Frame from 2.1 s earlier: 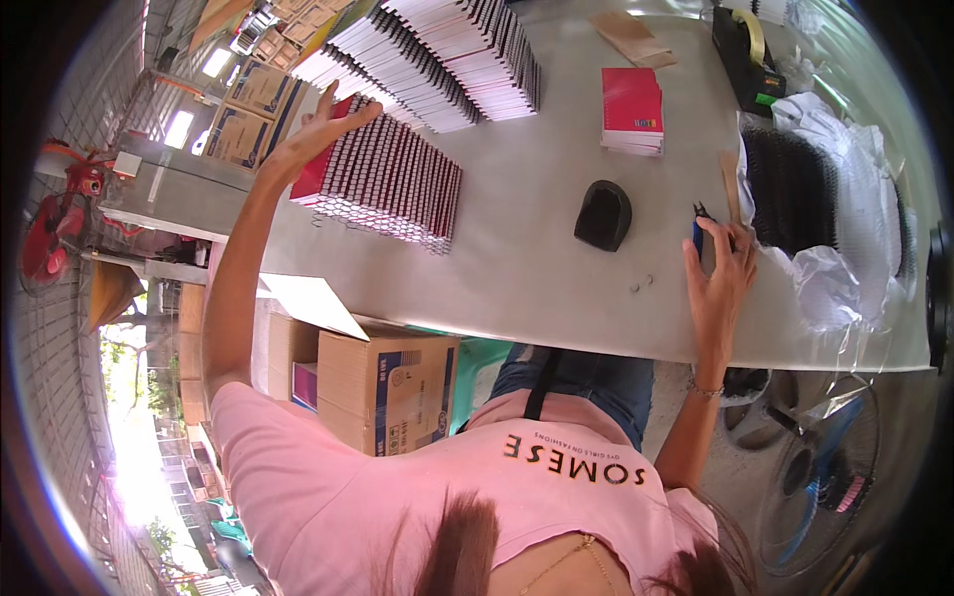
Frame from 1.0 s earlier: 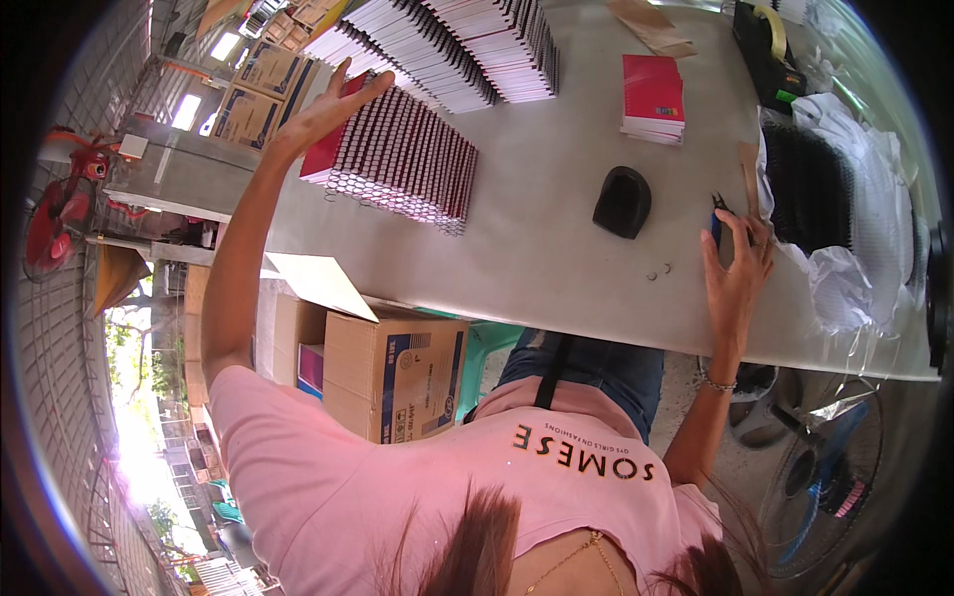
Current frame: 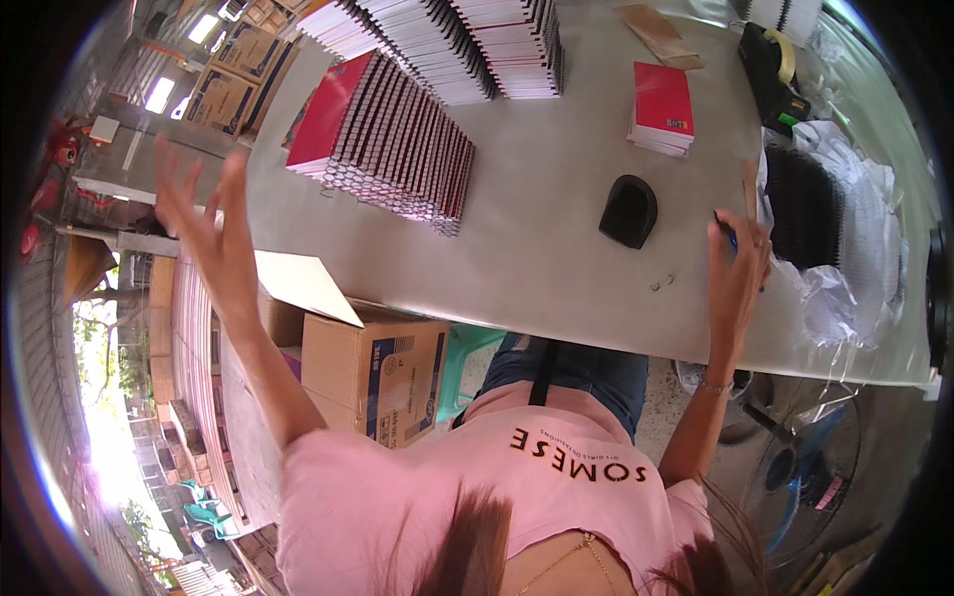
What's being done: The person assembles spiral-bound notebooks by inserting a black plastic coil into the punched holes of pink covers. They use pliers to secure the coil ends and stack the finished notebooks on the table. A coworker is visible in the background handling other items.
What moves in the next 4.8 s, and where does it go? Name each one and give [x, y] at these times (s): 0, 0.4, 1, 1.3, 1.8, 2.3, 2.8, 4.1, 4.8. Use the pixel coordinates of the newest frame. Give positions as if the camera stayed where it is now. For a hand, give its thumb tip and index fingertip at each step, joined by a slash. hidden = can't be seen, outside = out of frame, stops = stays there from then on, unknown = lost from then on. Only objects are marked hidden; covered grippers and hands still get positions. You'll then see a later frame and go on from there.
pink notebook: [663, 100] [669, 98] [594, 164] [556, 226] [544, 249] [546, 249] [545, 248] [552, 239] [545, 257]
black spiral coil: hidden hidden hidden hidden hidden [833, 195] [650, 267] [641, 257] [632, 314]
left hand: [243, 154]/[167, 139] [448, 281]/[406, 247] [580, 186]/[578, 165] [540, 229]/[552, 210] [595, 267]/[558, 235] [600, 260]/[561, 236] [601, 265]/[567, 238] [573, 243]/[537, 210] [580, 280]/[536, 208]
right hand: [713, 233]/[727, 217] [681, 114]/[695, 119] [641, 214]/[644, 205] [844, 204]/[850, 200] [842, 254]/[849, 256] [857, 234]/[863, 216] [629, 266]/[633, 245] [617, 245]/[625, 237] [635, 268]/[639, 234]

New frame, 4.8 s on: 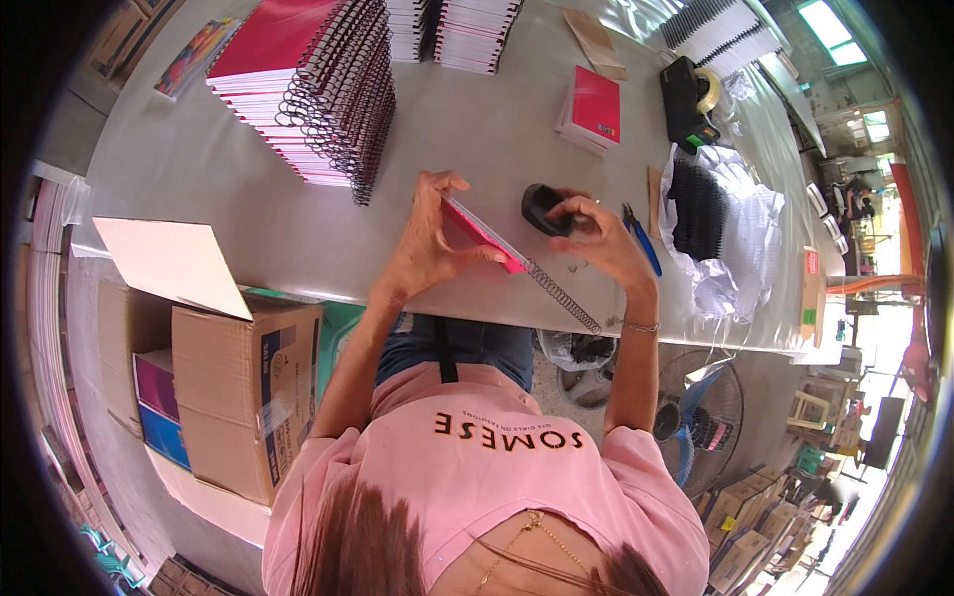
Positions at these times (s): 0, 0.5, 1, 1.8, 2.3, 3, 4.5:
blue-handled pliers: [638, 234] [638, 234] [638, 234] [638, 234] [638, 234] [638, 234] [534, 264]
black curved rubber pad: [546, 210] [554, 272] [543, 238] [537, 233] [542, 253] [533, 237] [574, 173]
pink notebook: [480, 237] [477, 240] [474, 236] [484, 245] [487, 247] [486, 247] [521, 236]
black spiral coil: [560, 295] [533, 292] [528, 277] [527, 277] [523, 275] [511, 264] [542, 225]
left hand: [502, 262]/[463, 184] [500, 266]/[460, 187] [501, 269]/[457, 176] [506, 285]/[476, 182] [509, 285]/[482, 185] [501, 278]/[488, 180] [493, 231]/[493, 213]
right hand: [553, 251]/[555, 219] [567, 308]/[564, 279] [547, 289]/[550, 264] [537, 272]/[544, 260] [546, 287]/[549, 265] [533, 279]/[538, 263] [518, 304]/[556, 249]

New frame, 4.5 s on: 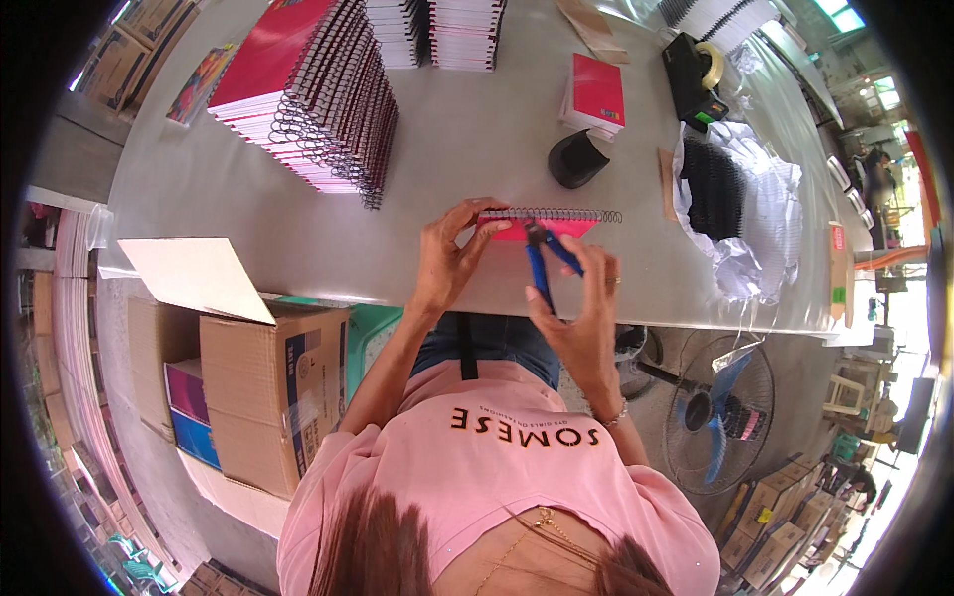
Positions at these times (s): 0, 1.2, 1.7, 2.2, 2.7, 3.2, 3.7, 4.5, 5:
blue-handled pliers: [543, 253] [505, 261] [507, 278] [655, 225] [654, 223] [661, 230] stops
pink notebook: [534, 228] [539, 219] [532, 211] [430, 92] [268, 42] [269, 45] [276, 36] stops
pink notebook: [598, 89] [598, 89] [598, 89] [598, 89] [598, 89] [598, 89] [598, 89] [608, 88] [494, 210]
black spiral coil: [552, 215] [549, 202] [538, 192] [413, 27] [215, 36] [233, 34] [241, 25] stops
left hand: [502, 225]/[501, 207] [489, 236]/[494, 213] [486, 232]/[491, 210] [304, 126]/[292, 119] [210, 74]/[198, 82] [201, 72]/[216, 60] [194, 58]/[234, 39] [544, 130]/[532, 101] [489, 222]/[507, 205]
right hand: [531, 295]/[565, 238] [503, 302]/[530, 251] [533, 297]/[500, 276] [645, 240]/[667, 219] [639, 237]/[659, 218] [643, 200]/[651, 187] [630, 93]/[636, 91] [614, 113]/[624, 100] [735, 238]/[743, 238]

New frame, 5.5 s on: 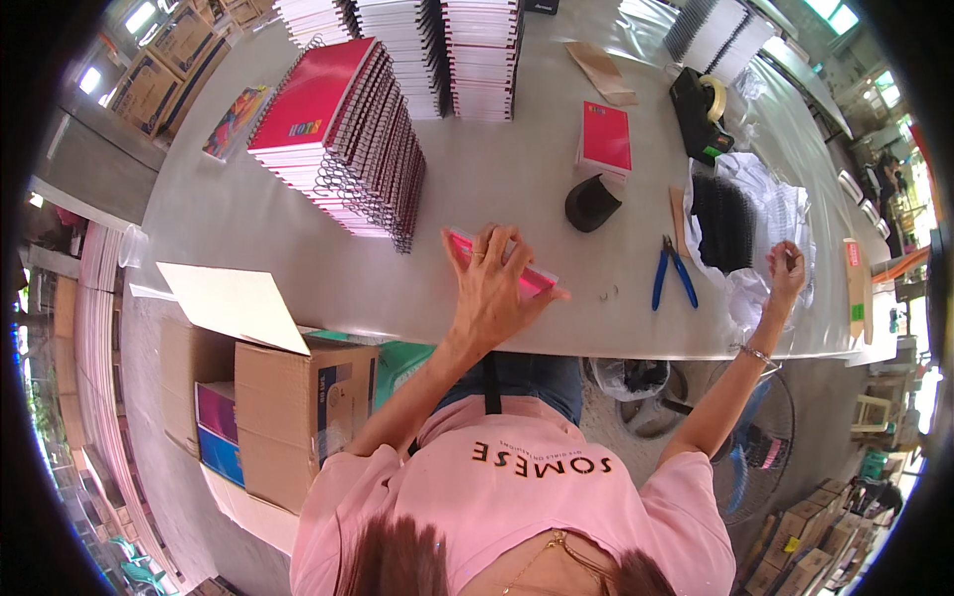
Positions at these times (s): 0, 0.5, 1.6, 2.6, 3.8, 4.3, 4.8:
black curved rubber pad: [592, 204] [592, 204] [592, 204] [587, 203] [593, 250] [606, 291] [576, 276]
pink notebook: [504, 264] [507, 263] [505, 261] [510, 263] [516, 273] [523, 280] [522, 282]
black spiral coil: [783, 226] [628, 283] [579, 278] [589, 303] [600, 321] [591, 322] [580, 318]
left hand: [561, 293]/[526, 259] [549, 287]/[526, 262] [536, 279]/[527, 249] [531, 280]/[483, 230] [537, 296]/[493, 238] [543, 301]/[503, 242] [539, 304]/[502, 245]
right hand: [779, 246]/[781, 242] [611, 277]/[611, 259] [568, 277]/[574, 263] [577, 235]/[594, 211] [574, 283]/[600, 264] [619, 321]/[607, 300] [604, 312]/[598, 296]

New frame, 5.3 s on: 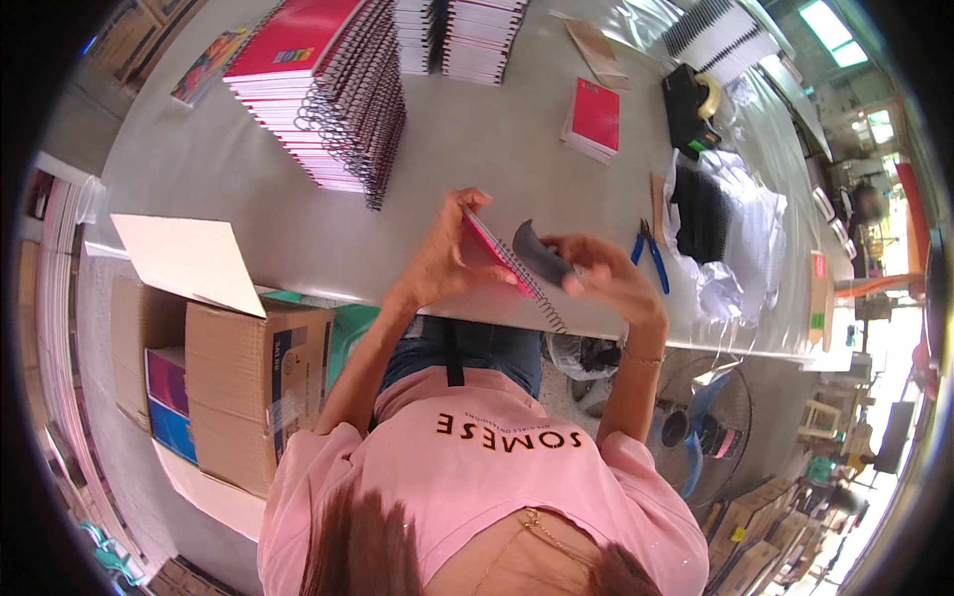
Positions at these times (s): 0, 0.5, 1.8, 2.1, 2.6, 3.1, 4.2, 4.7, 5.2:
blue-handled pliers: [648, 246] [648, 246] [644, 239] [650, 251] [543, 282] [515, 286] [633, 253] [643, 258] [643, 260]
black curved rubber pad: [541, 255] [535, 255] [539, 200] stops
pink notebook: [493, 253] [496, 252] [526, 235] [529, 239] [534, 252] [540, 249] [517, 146] outside [299, 29]
black spiral coil: [528, 280] [533, 277] [536, 215] [541, 222] [547, 236] [548, 232] [520, 100] outside [342, 23]
left hand: [511, 282]/[483, 196] [517, 285]/[484, 182] [501, 227]/[486, 199] [493, 227]/[488, 211] [499, 248]/[499, 230] [497, 252]/[503, 232] [431, 149]/[420, 111] unknown
right hand: [557, 293]/[559, 274] [558, 274]/[560, 254] [625, 245]/[661, 231] [637, 267]/[667, 249] [524, 317]/[558, 258] [506, 323]/[526, 269] [620, 267]/[635, 239] stops

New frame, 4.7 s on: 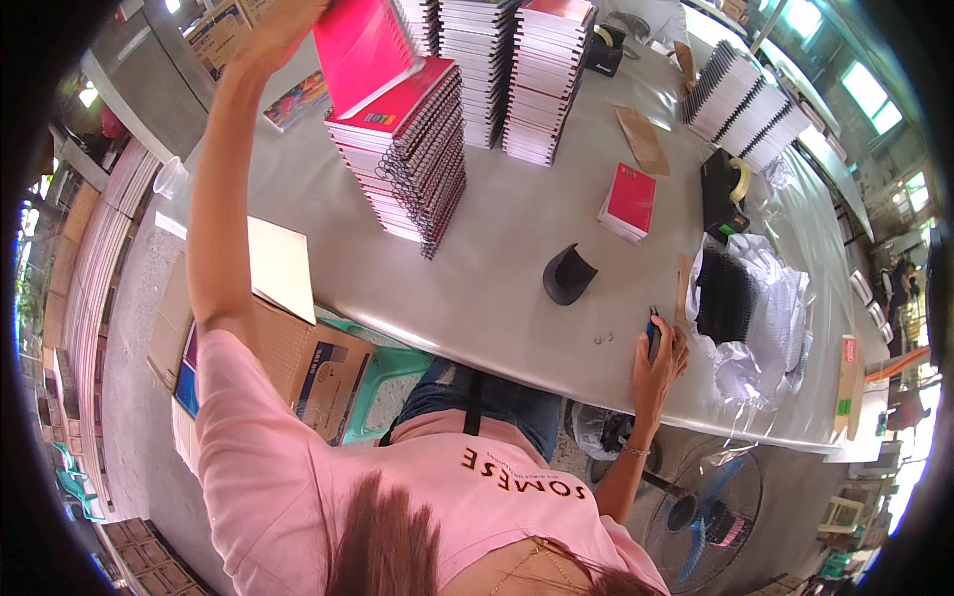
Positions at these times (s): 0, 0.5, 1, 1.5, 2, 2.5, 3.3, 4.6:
pink notebook: [365, 48] [385, 94] [393, 101] stops
pink notebook: [632, 198] [632, 198] [632, 198] [633, 197] [626, 204] [555, 291] [520, 302] [518, 300]
black spiral coil: [402, 24] [420, 98] [428, 107] stops
black spiral coil: hidden hidden hidden hidden hidden hidden [753, 307] [585, 326]
left hand: outside [438, 53]/[464, 73] [447, 55]/[473, 74] [485, 29]/[503, 20] [611, 217]/[639, 201] [519, 290]/[539, 283] [537, 329]/[523, 301] [545, 330]/[530, 303]
right hand: [646, 339]/[659, 320] [644, 341]/[658, 321] [636, 267]/[642, 252] [632, 211]/[643, 223] [629, 232]/[637, 215] [739, 339]/[747, 343] [768, 328]/[771, 320] [573, 326]/[580, 315]

